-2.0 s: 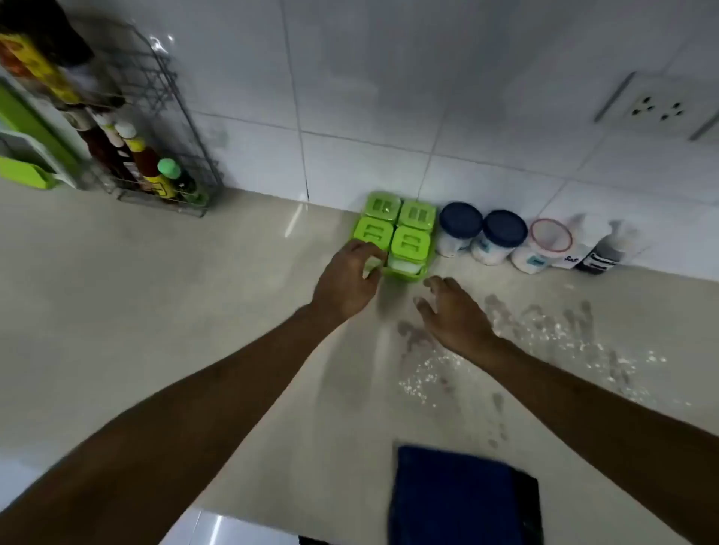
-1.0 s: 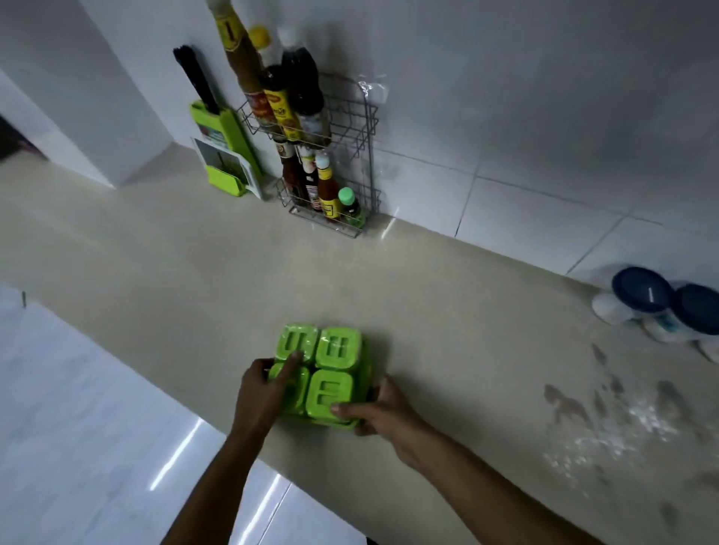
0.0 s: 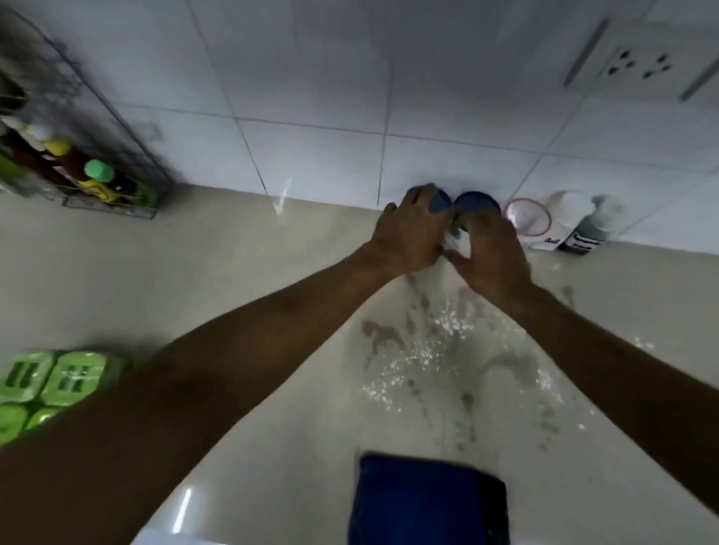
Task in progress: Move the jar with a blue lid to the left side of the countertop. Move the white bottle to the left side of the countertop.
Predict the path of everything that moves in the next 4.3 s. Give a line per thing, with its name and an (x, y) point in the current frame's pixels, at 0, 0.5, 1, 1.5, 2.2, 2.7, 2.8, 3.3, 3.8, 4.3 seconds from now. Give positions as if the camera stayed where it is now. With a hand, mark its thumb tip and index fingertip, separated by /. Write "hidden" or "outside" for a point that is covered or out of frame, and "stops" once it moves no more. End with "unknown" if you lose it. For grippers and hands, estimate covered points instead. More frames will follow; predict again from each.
jar with blue lid: (439, 209) (305, 241) (160, 276) (98, 316) (66, 322) stops
jar with blue lid: (473, 214) (457, 215) (202, 305) (128, 329) stops
clear jar with red-rimmed lid: (526, 220) (526, 220) (526, 220) (526, 220) (526, 220) (526, 220) (526, 220) (527, 229) (303, 251) (121, 265)
white salt bottle: (563, 219) (563, 219) (563, 219) (563, 219) (563, 219) (558, 231) (557, 234) (559, 237) (340, 262) (161, 298)
right hand: (445, 254)/(459, 229) (450, 257)/(456, 201) (174, 341)/(174, 279) (117, 370)/(99, 307) (467, 310)/(476, 272) (562, 242)/(568, 189) (566, 247)/(567, 199) (581, 243)/(572, 216) (329, 271)/(324, 231) (127, 309)/(124, 272)

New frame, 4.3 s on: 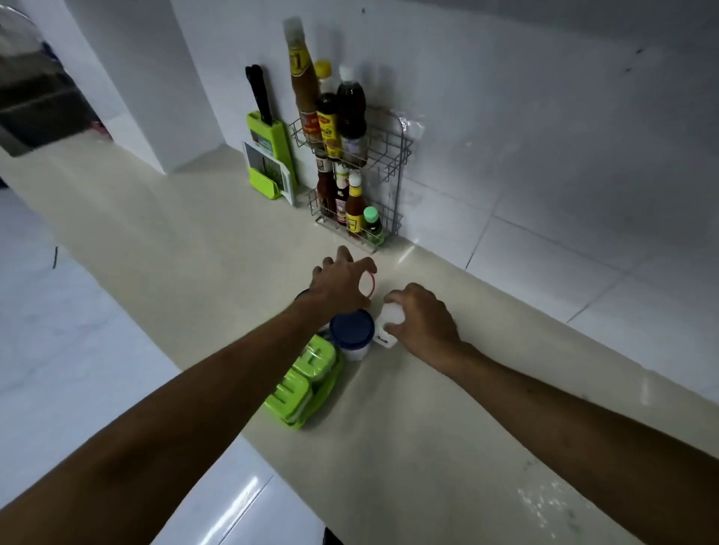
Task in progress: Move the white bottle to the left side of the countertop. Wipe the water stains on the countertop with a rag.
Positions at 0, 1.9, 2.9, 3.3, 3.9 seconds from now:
clear jar with red-rimmed lid: (365, 285) (348, 289) stops
pepper shaker with white cap and dark label: hidden (671, 384) (399, 293) stops
left hand: (369, 306)/(373, 269) (503, 518)/(491, 462) (467, 483)/(469, 440) (490, 486)/(500, 457) (541, 512)/(544, 469)
right hand: (381, 325)/(386, 297) (643, 395)/(666, 366) (445, 389)/(450, 362) outside outside

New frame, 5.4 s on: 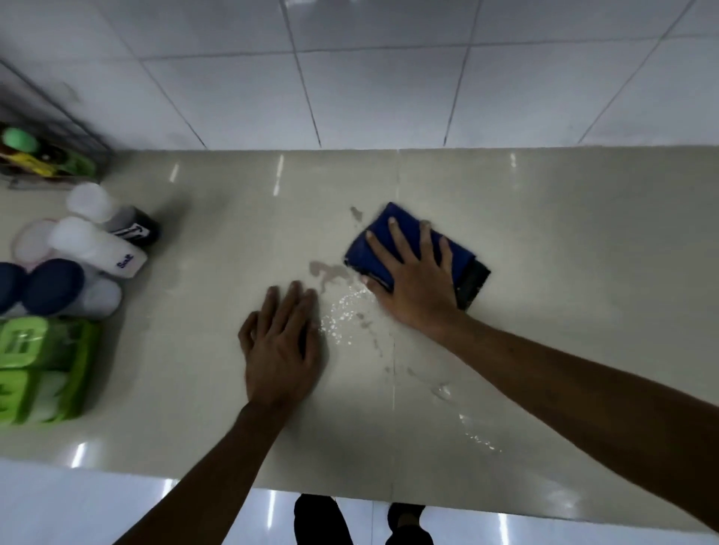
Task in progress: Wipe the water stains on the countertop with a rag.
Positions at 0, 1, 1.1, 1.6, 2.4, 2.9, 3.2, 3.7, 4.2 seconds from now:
dark blue folded rag: (413, 258) (322, 269) (318, 313) (434, 295) (572, 384) (499, 441) (717, 435) (548, 381) (670, 353)
left hand: (311, 326)/(304, 289) (236, 301)/(245, 275) (231, 299)/(240, 274) (262, 317)/(261, 281) (388, 360)/(395, 321) (372, 346)/(377, 308) (388, 346)/(389, 310) (392, 341)/(376, 297) (390, 340)/(373, 298)
right hand: (366, 280)/(375, 241) (280, 290)/(291, 248) (280, 339)/(287, 291) (385, 280)/(416, 248) (513, 372)/(539, 330) (451, 469)/(460, 412) (651, 429)/(681, 380) (482, 396)/(499, 344) (619, 322)/(654, 289)

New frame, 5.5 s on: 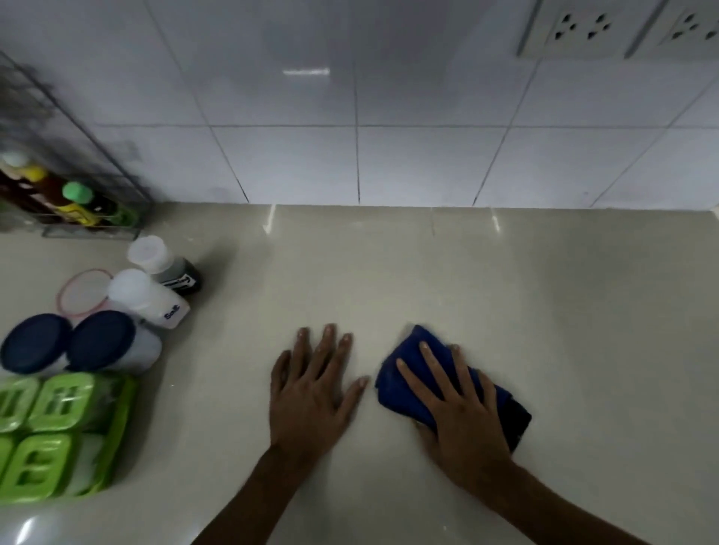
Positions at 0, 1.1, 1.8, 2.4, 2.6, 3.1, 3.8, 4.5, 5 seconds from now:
dark blue folded rag: (447, 390) (431, 310) (344, 365) (272, 441) (333, 417) (270, 469) (437, 456) (544, 421) outside
left hand: (357, 377)/(342, 332) (291, 338)/(287, 309) (221, 404)/(224, 377) (236, 383)/(242, 350) (233, 372)/(245, 355) (264, 375)/(263, 337) (328, 425)/(326, 386) (410, 440)/(404, 393) (425, 443)/(421, 398)
right hand: (415, 424)/(408, 364) (397, 316)/(398, 273) (316, 388)/(299, 338) (234, 491)/(209, 439) (308, 456)/(282, 399) (220, 519)/(202, 473) (398, 494)/(382, 425) (494, 437)/(492, 380) outside/(487, 539)

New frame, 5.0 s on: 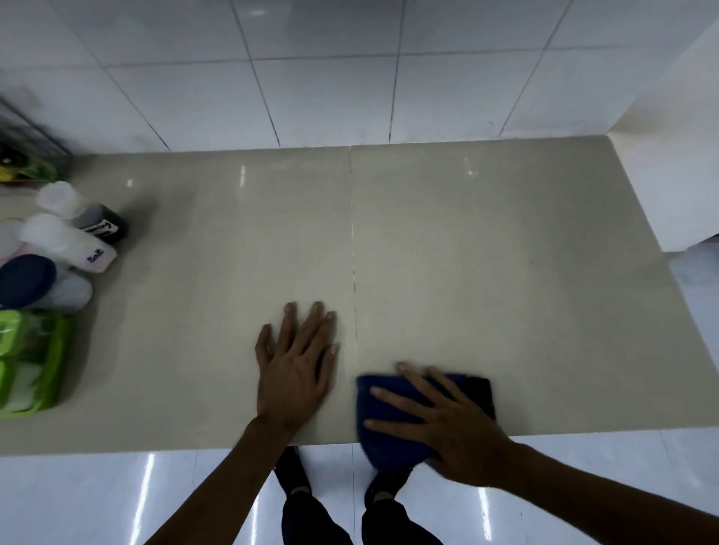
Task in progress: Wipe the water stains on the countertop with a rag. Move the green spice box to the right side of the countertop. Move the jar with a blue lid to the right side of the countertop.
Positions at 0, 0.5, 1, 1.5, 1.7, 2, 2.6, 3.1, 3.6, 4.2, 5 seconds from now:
green four-compartment spice box: (31, 362) (31, 362) (31, 362) (31, 362) (31, 362) (31, 362) (31, 362) (24, 368) (232, 286) (323, 170) (318, 155)
dark blue folded rag: (422, 418) (370, 385) (378, 397) (385, 391) (381, 390) (349, 368) stops
left hand: (328, 348)/(326, 312) (328, 336)/(338, 311) (379, 398)/(369, 358) (376, 402)/(373, 353) (361, 422)/(359, 378) (274, 398)/(286, 383) outside outside (194, 291)/(175, 257) (293, 168)/(283, 144) (260, 177)/(263, 161)
right hand: (417, 448)/(373, 413) (338, 424)/(321, 390) (394, 414)/(390, 361) (386, 402)/(395, 368) (377, 400)/(402, 390) (279, 389)/(285, 345) outside outside (213, 282)/(229, 240) (326, 157)/(346, 136) (300, 164)/(308, 132)

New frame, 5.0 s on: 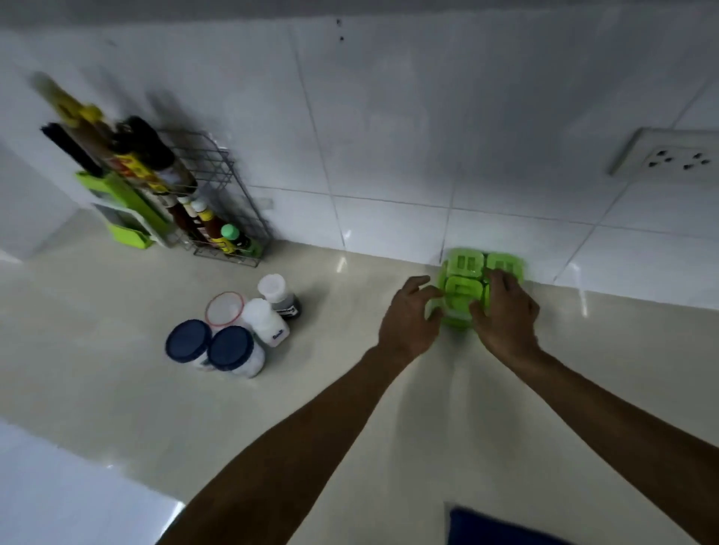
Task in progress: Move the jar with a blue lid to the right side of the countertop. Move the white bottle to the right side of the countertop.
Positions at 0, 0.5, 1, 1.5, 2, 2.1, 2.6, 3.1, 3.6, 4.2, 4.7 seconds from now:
jar with blue lid: (191, 344) (191, 344) (196, 364) (383, 390) (559, 307) (562, 300) (548, 277) (563, 287) (550, 284) (543, 281) (543, 281)
jar with blue lid: (236, 351) (236, 351) (219, 369) (440, 374) (627, 310) (629, 303) (598, 300) (630, 298) (625, 291) (612, 291) hidden
left hand: (437, 312)/(440, 297) (200, 327)/(213, 319) (186, 388)/(181, 358) (383, 412)/(376, 367) (571, 330)/(561, 292) (571, 320)/(563, 283) (550, 295)/(563, 263) (551, 303)/(558, 288) (544, 294)/(562, 276) (390, 314)/(393, 312) (211, 350)/(219, 316)
right hand: (473, 305)/(485, 277) (226, 358)/(227, 335) (206, 397)/(210, 337) (422, 372)/(446, 354) (609, 315)/(616, 275) (611, 310)/(617, 269) (596, 320)/(587, 280) (612, 315)/(609, 275) (587, 311)/(599, 270) (403, 333)/(396, 306) (248, 329)/(224, 298)

